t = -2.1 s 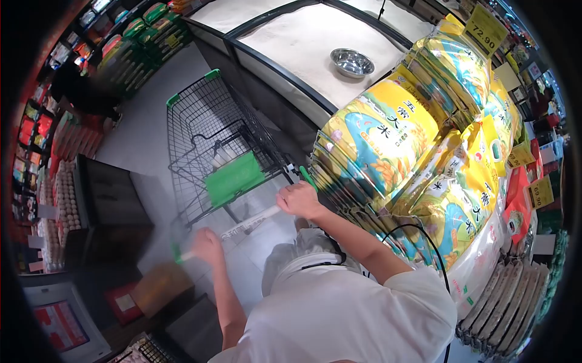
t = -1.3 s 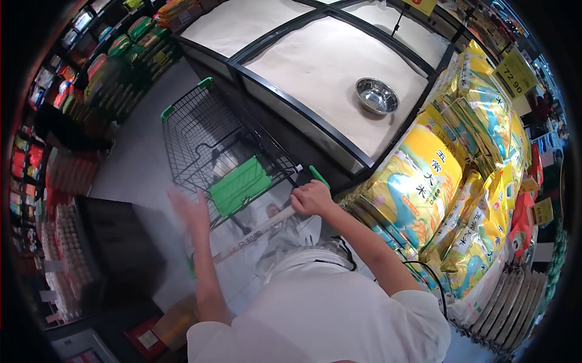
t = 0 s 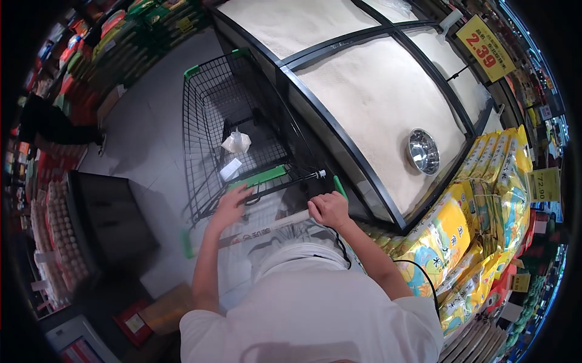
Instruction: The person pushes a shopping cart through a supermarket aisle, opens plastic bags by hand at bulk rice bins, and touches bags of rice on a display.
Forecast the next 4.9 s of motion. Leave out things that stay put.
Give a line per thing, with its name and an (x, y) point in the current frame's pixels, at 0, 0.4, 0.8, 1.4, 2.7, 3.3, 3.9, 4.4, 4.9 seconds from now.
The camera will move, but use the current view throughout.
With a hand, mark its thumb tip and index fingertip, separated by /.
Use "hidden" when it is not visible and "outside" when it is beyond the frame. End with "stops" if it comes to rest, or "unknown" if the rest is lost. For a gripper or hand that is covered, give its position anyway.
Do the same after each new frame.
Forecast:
shopping cart with green trim: (241, 145) (248, 112) (256, 102) (256, 98) (384, 139) stops
clear plastic rice bag: (236, 142) (237, 137) (237, 139) (237, 141) (420, 164) (422, 166) (426, 170) (413, 177) (416, 175)
left hand: (239, 208)/(251, 190) (236, 148)/(236, 137) (247, 140)/(244, 134) (230, 134)/(230, 137) (412, 130)/(409, 119) (418, 155)/(422, 135) (418, 155)/(428, 146) (417, 162)/(420, 159) (417, 170)/(417, 162)
right hand: (311, 203)/(316, 206) (312, 203)/(314, 201) (312, 197)/(313, 193) (314, 194)/(315, 190) (439, 172)/(427, 157) (435, 175)/(423, 164) (440, 180)/(429, 167) (420, 177)/(410, 172) (416, 176)/(421, 171)

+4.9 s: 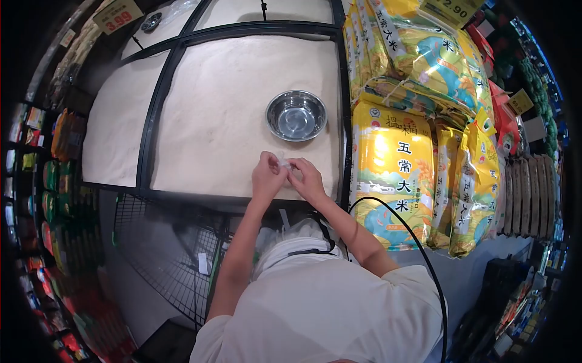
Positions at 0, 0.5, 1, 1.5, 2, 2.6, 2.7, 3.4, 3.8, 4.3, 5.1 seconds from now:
clear plastic rice bag: (287, 172) (285, 179) (285, 172) (290, 172) (286, 166) (262, 168) (249, 160) (215, 126) (208, 121) (203, 120) (191, 116)
left hand: (283, 167)/(275, 162) (279, 166)/(275, 163) (276, 160)/(276, 153) (277, 153)/(282, 154) (298, 172)/(292, 158) (253, 153)/(268, 154) (239, 143)/(253, 144) (193, 120)/(196, 122) (176, 105)/(175, 108) (162, 97)/(164, 100) (137, 97)/(142, 93)
right hand: (288, 174)/(290, 162) (286, 174)/(287, 164) (289, 167)/(290, 159) (296, 167)/(297, 161) (287, 150)/(288, 144) (263, 148)/(260, 132) (250, 159)/(247, 140) (225, 112)/(223, 99) (218, 95)/(219, 92) (220, 91)/(213, 82) (235, 83)/(242, 80)

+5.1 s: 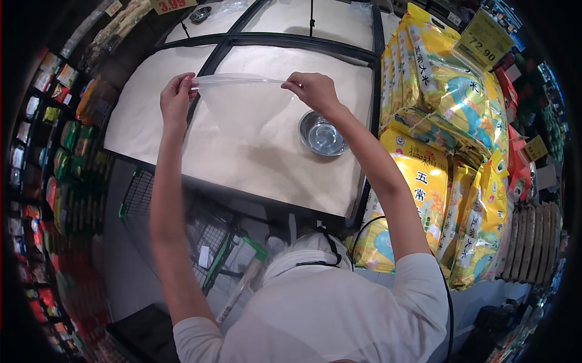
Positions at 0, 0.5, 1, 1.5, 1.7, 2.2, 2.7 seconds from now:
shopping cart with green trim: (198, 245) (198, 245) (198, 245) (198, 245) (198, 245) (198, 245) (158, 287)
clear plastic rice bag: (244, 104) (247, 110) (263, 120) (308, 180) (346, 174) (341, 186) (349, 182)
left hand: (190, 76)/(196, 74) (212, 90)/(210, 84) (260, 130)/(260, 118) (288, 187)/(291, 179) (332, 212)/(337, 206) (348, 223)/(341, 211) (215, 282)/(206, 274)
right hand: (284, 87)/(290, 86) (286, 84)/(287, 82) (256, 143)/(266, 96) (324, 173)/(318, 170) (343, 176)/(339, 171) (337, 173)/(339, 159) (271, 213)/(270, 204)

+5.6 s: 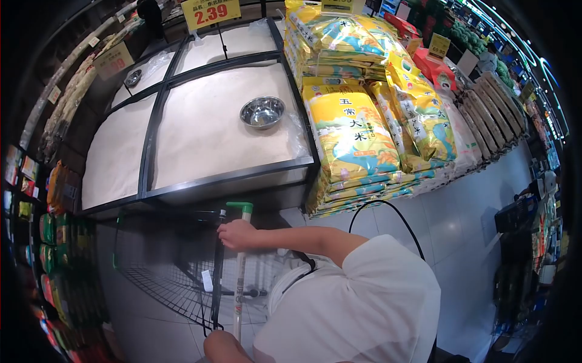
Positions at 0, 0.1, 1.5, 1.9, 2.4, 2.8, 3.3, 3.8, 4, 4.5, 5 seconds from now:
shopping cart with green trim: (191, 263) (190, 264) (129, 262) (115, 262) (96, 263) (86, 265) (75, 258) (69, 246) (68, 241) (63, 227) (61, 216)
left hand: outside (235, 343)/(208, 345) (163, 296)/(172, 302) (138, 302)/(144, 308) (115, 306)/(120, 310) (100, 302)/(104, 305) (85, 291)/(88, 295) (75, 283)/(77, 285) (72, 280)/(73, 282) (65, 269)/(65, 271) (58, 251)/(59, 254)
right hand: (224, 243)/(226, 240) (226, 244)/(226, 240) (153, 228)/(161, 227) (130, 242)/(138, 240) (109, 256)/(116, 251) (96, 258)/(102, 254) (81, 253)/(87, 251) (73, 249)/(77, 248) (71, 250)/(75, 249) (63, 249)/(68, 249) (60, 239)/(64, 240)

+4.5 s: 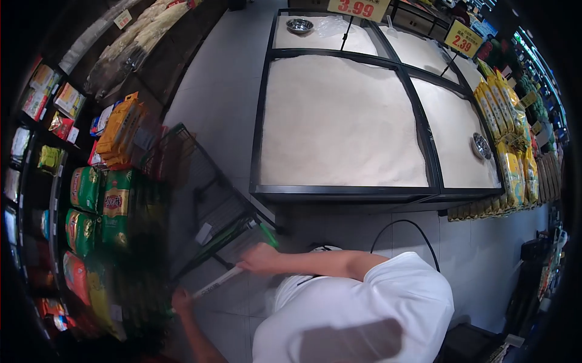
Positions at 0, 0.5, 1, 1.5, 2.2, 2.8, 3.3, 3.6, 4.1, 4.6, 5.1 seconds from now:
shopping cart with green trim: (198, 209) (190, 185) (187, 150) (191, 106) (207, 73) (214, 53) (222, 42) (228, 34) (236, 27) (242, 20) (245, 14)
left hand: (185, 289)/(184, 292) (163, 255)/(163, 258) (144, 204)/(144, 207) (144, 150)/(143, 154) (166, 109)/(166, 111) (177, 89)/(178, 88) (188, 75)/(189, 72) (192, 62)/(193, 59) (200, 48)/(200, 49) (207, 37)/(207, 39) (215, 29)/(213, 30)
right hand: (240, 265)/(251, 262) (215, 239)/(226, 241) (189, 202)/(198, 205) (182, 154)/(189, 159) (203, 96)/(211, 102) (213, 66)/(219, 73) (221, 51)/(227, 56) (225, 43)/(230, 49) (231, 34)/(235, 39) (235, 26)/(238, 31) (238, 19)/(240, 24)

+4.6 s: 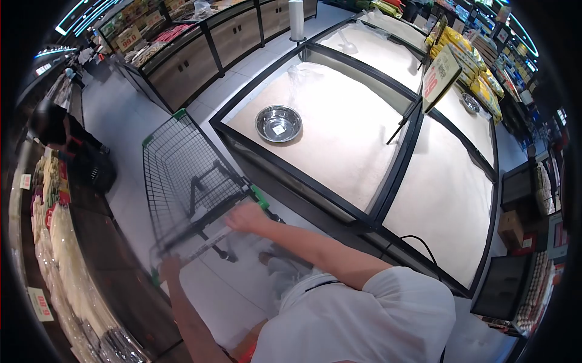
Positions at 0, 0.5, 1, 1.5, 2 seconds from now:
shopping cart with green trim: (193, 183) (171, 161) (172, 140) (173, 118) (181, 95)
left hand: (177, 259)/(177, 259) (154, 227)/(152, 229) (143, 201)/(142, 205) (134, 171)/(134, 175) (133, 138)/(133, 140)
right hand: (228, 220)/(241, 221) (195, 194)/(210, 198) (182, 176)/(194, 181) (168, 160)/(175, 160) (162, 129)/(169, 128)

